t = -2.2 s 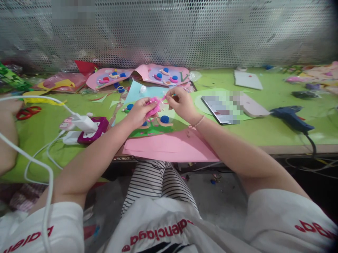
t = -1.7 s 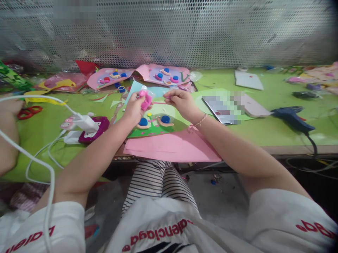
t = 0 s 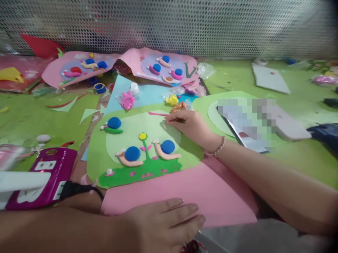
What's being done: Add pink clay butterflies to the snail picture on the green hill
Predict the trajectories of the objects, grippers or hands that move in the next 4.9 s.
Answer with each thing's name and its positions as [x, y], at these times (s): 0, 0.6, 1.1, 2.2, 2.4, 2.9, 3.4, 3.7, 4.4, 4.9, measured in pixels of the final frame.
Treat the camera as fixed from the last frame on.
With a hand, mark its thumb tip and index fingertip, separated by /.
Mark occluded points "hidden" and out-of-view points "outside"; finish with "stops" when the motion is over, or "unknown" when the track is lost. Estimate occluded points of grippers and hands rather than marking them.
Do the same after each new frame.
right hand: [171, 123]/[166, 123] [169, 122]/[164, 126] [172, 124]/[165, 124] [179, 128]/[168, 123] [177, 129]/[166, 123] [178, 129]/[166, 120] [179, 130]/[167, 123] [177, 132]/[168, 127] [176, 123]/[166, 116] [175, 115]/[173, 115]

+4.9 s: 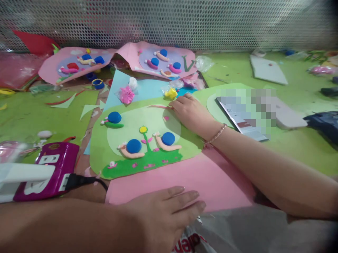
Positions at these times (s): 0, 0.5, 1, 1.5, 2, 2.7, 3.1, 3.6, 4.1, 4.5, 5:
thin pink sculpting tool: [164, 107] [170, 103] [187, 98] [181, 102] [181, 105] stops
left hand: [185, 233]/[192, 217] [190, 231]/[198, 217] [190, 228]/[201, 215] [188, 231]/[199, 217] [188, 232]/[198, 218] [189, 230]/[198, 219] [188, 232]/[198, 219] [188, 231]/[197, 218] [189, 227]/[200, 215] [189, 229]/[201, 217] [191, 226]/[201, 214]
right hand: [174, 108]/[172, 109] [177, 106]/[168, 103] [188, 90]/[178, 102] [181, 98]/[176, 109] [179, 102]/[174, 113] [178, 102]/[175, 114] [179, 103]/[177, 115] [179, 104]/[177, 116] [179, 104]/[178, 115] [178, 106]/[176, 116] [177, 107]/[176, 116]

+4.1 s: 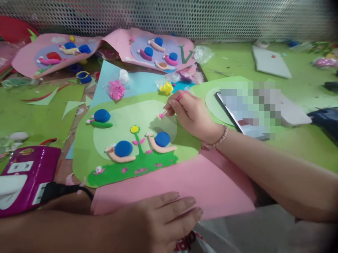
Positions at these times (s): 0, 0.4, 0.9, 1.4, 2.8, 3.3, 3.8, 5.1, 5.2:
thin pink sculpting tool: [175, 102] [174, 103] [175, 103] [174, 103] [171, 107] [165, 117] [168, 114] [178, 103] [178, 103]
right hand: [173, 100]/[172, 113] [172, 103]/[170, 114] [171, 103]/[170, 114] [171, 104]/[170, 114] [172, 105]/[167, 112] [169, 116]/[164, 120] [172, 114]/[165, 116] [181, 93]/[174, 107] [180, 94]/[174, 109]

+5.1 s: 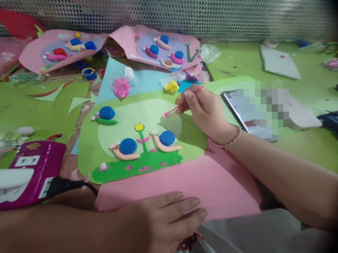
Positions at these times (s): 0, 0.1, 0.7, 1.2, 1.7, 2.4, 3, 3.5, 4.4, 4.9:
thin pink sculpting tool: [185, 101] [185, 101] [186, 105] [183, 111] [180, 114] [179, 116] [178, 120] [191, 101] [184, 103] [191, 98]
left hand: [186, 242]/[199, 225] [186, 244]/[198, 226] [185, 244]/[196, 227] [185, 246]/[194, 228] [186, 241]/[196, 227] [186, 245]/[195, 227] [186, 245]/[195, 229] [185, 245]/[194, 227] [185, 243]/[197, 224] [185, 251]/[195, 229]
right hand: [189, 91]/[180, 106] [188, 92]/[180, 108] [185, 99]/[180, 113] [181, 109]/[176, 117] [176, 115]/[173, 119] [173, 117]/[173, 122] [172, 121]/[172, 125] [194, 88]/[189, 103] [187, 89]/[186, 100] [194, 82]/[191, 97]

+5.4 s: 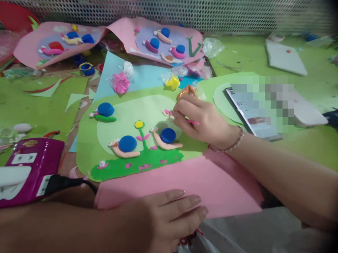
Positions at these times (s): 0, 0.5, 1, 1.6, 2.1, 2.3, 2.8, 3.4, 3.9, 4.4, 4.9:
thin pink sculpting tool: [185, 119] [184, 120] [188, 117] [184, 128] [183, 127] [183, 128] [195, 100] [189, 93] [185, 97] [185, 97] [187, 94]
left hand: [185, 247]/[194, 225] [185, 248]/[192, 227] [185, 242]/[194, 225] [183, 247]/[193, 227] [186, 248]/[194, 227] [186, 247]/[195, 226] [185, 245]/[195, 226] [187, 244]/[199, 225] [186, 242]/[201, 223] [187, 241]/[198, 225] [188, 243]/[198, 224]
right hand: [175, 112]/[179, 121] [172, 113]/[175, 121] [183, 110]/[173, 115] [176, 121]/[173, 121] [181, 121]/[176, 121] [177, 120]/[174, 121] [183, 98]/[181, 95] [179, 85]/[182, 95] [177, 88]/[178, 97] [176, 86]/[178, 96] [175, 88]/[174, 97]

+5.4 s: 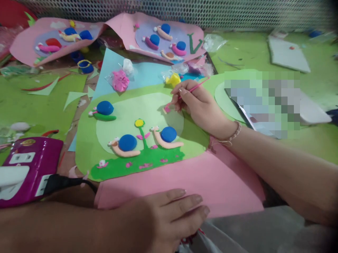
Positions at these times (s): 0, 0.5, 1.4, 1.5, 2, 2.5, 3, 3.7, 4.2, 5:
thin pink sculpting tool: [189, 91] [188, 91] [187, 91] [187, 91] [188, 91] [198, 90] [183, 100] [183, 105] [183, 112] [193, 101]
right hand: [178, 87]/[176, 95] [179, 87]/[176, 95] [179, 87]/[176, 93] [180, 87]/[177, 92] [184, 84]/[181, 88] [186, 89]/[177, 96] [175, 107]/[166, 113] [175, 107]/[165, 112] [175, 108]/[165, 110] [180, 100]/[178, 103]

